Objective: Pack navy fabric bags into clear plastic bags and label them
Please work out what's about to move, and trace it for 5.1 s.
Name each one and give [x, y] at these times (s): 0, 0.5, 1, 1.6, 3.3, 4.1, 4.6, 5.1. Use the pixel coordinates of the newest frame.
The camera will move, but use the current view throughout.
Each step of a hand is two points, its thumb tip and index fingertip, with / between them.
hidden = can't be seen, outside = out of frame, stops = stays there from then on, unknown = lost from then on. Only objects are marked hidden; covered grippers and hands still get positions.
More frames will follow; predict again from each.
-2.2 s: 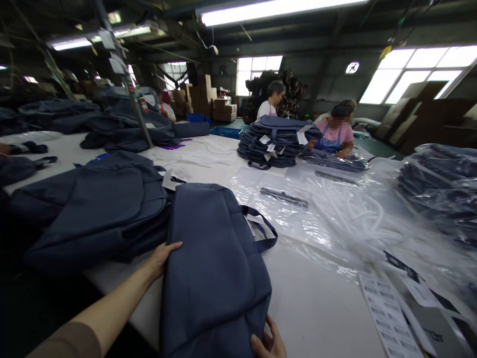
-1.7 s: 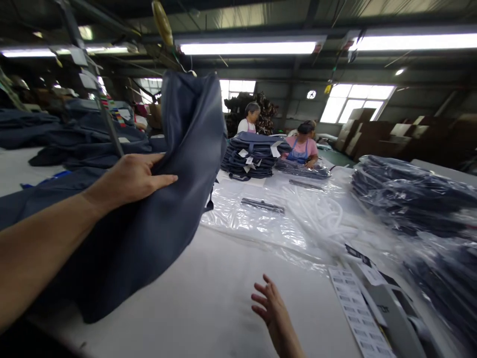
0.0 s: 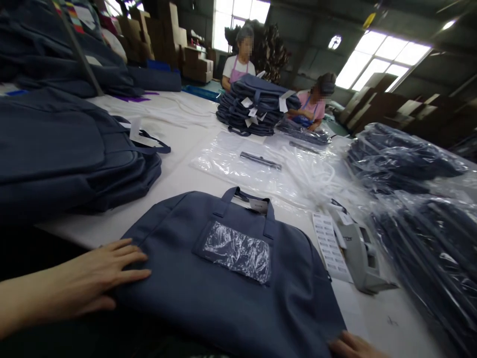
navy fabric bag: [233, 271] [228, 265] [244, 228] [246, 229] [282, 213] [264, 224] stops
white barcode hang tag: hidden hidden hidden hidden [277, 188] [280, 199] stops
left hand: [128, 272]/[157, 267] [180, 306]/[198, 296] [217, 188]/[213, 186] [235, 231]/[242, 229] [277, 203]/[269, 213] [261, 207]/[257, 206] [259, 190]/[256, 194] [259, 186]/[253, 190]

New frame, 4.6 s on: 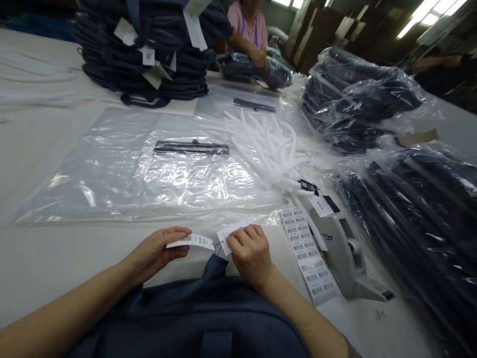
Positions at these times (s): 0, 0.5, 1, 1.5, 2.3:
black and white QR hang tag: [192, 242] [194, 237] [197, 234] [203, 231] [206, 226]
white barcode hang tag: [232, 236] [230, 239] [228, 241] [225, 259] [225, 260]
left hand: [188, 233]/[190, 232] [186, 223]/[181, 228] [192, 215]/[188, 219] [218, 207]/[212, 209] [213, 211]/[205, 213]
right hand: [233, 239]/[231, 246] [231, 243]/[228, 250] [231, 243]/[227, 249] [210, 285]/[211, 287] [219, 274]/[216, 274]

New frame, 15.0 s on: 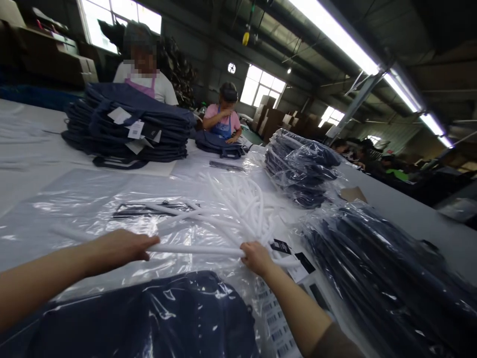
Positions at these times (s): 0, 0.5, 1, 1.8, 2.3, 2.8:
navy fabric bag: [142, 323] [142, 323] [142, 323] [142, 323] outside outside
clear plastic bag: [149, 318] [149, 318] [149, 318] outside outside outside
white foam strip: [198, 250] outside hidden hidden hidden hidden
right hand: [244, 256]/[242, 253] [225, 333]/[205, 332] unknown

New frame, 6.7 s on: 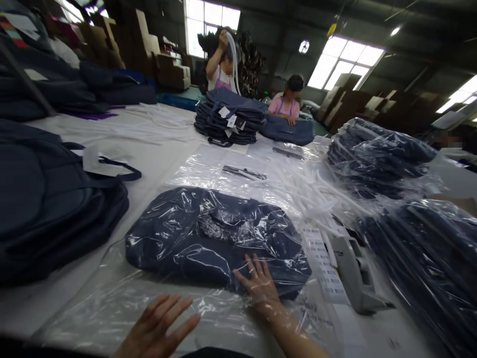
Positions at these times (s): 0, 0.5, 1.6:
navy fabric bag: [216, 241] [215, 238] [207, 233]
clear plastic bag: [205, 268] [203, 266] [213, 256]
left hand: [176, 320]/[200, 310] [181, 314]/[181, 324] [235, 290]/[249, 272]
right hand: [242, 292]/[234, 273] [241, 284]/[235, 262] [354, 349]/[377, 355]

